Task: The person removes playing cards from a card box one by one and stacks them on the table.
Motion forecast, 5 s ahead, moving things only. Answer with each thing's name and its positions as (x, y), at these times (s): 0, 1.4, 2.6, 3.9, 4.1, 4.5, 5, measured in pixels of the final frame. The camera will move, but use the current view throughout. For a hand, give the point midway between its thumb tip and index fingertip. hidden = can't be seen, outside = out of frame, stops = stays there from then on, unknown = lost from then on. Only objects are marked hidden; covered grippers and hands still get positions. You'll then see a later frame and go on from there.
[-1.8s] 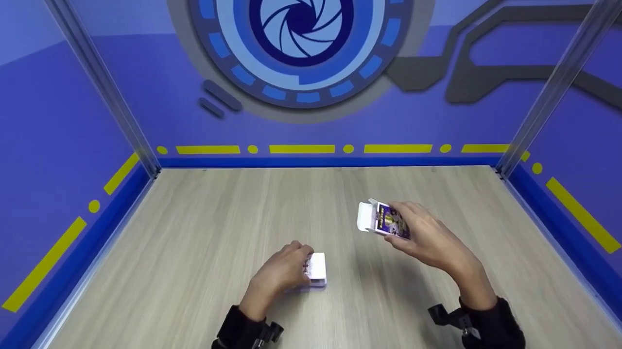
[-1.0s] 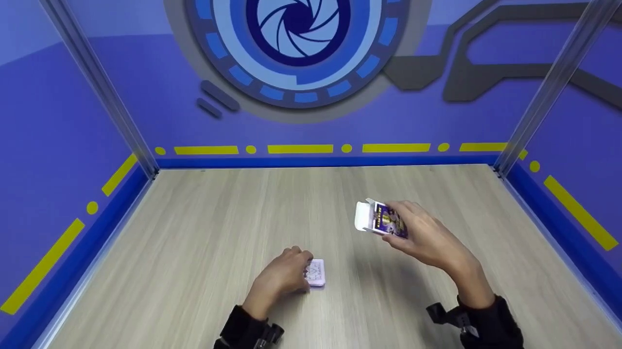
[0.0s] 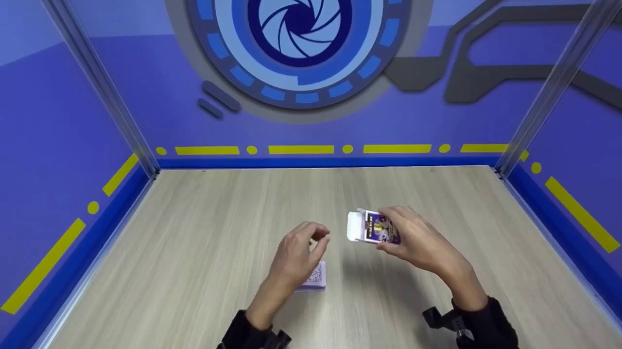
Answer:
purple card box: (376, 228) (358, 246) (371, 236) (384, 224) stops
pink-backed playing card: hidden (335, 241) (329, 236) (303, 257) (304, 261) (306, 265) (309, 271)
left hand: (332, 241) (337, 242) (325, 239) (297, 262) (297, 266) (299, 270) (301, 276)
right hand: (380, 233) (356, 252) (370, 240) (388, 230) stops

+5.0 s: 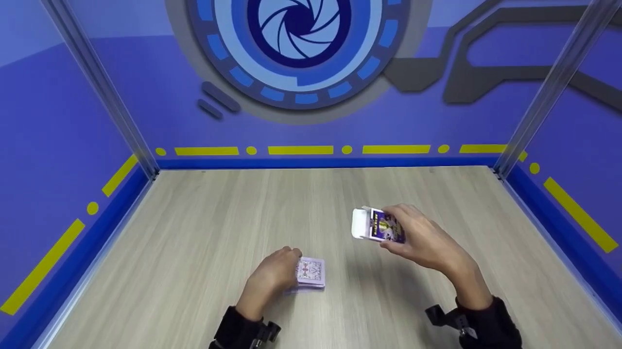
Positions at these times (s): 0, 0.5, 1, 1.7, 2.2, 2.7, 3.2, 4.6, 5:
purple card box: (381, 226) (381, 226) (382, 224) (364, 237) (356, 245) (353, 247) (361, 240) (381, 226) (385, 224)
pink-backed playing card: hidden hidden hidden hidden hidden (333, 242) (331, 241) (305, 232) (305, 240)
left hand: (300, 277) (299, 281) (301, 279) (336, 243) (337, 246) (335, 248) (328, 237) (308, 237) (309, 245)
right hand: (384, 231) (384, 231) (385, 230) (366, 240) (355, 250) (353, 252) (359, 245) (384, 230) (387, 229)

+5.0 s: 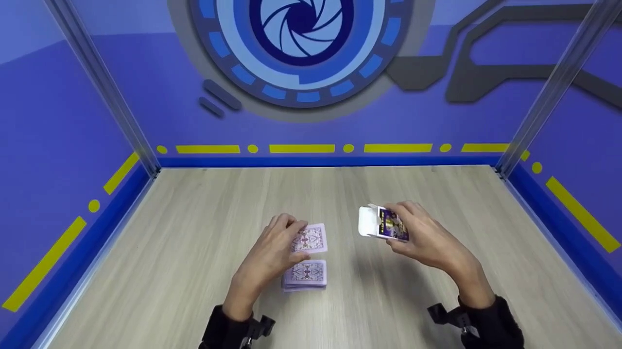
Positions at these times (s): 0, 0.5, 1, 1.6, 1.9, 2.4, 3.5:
pink-backed playing card: (307, 238) (310, 257) (313, 265) (312, 271) stops
left hand: (311, 243) (314, 261) (314, 270) (312, 278) stops

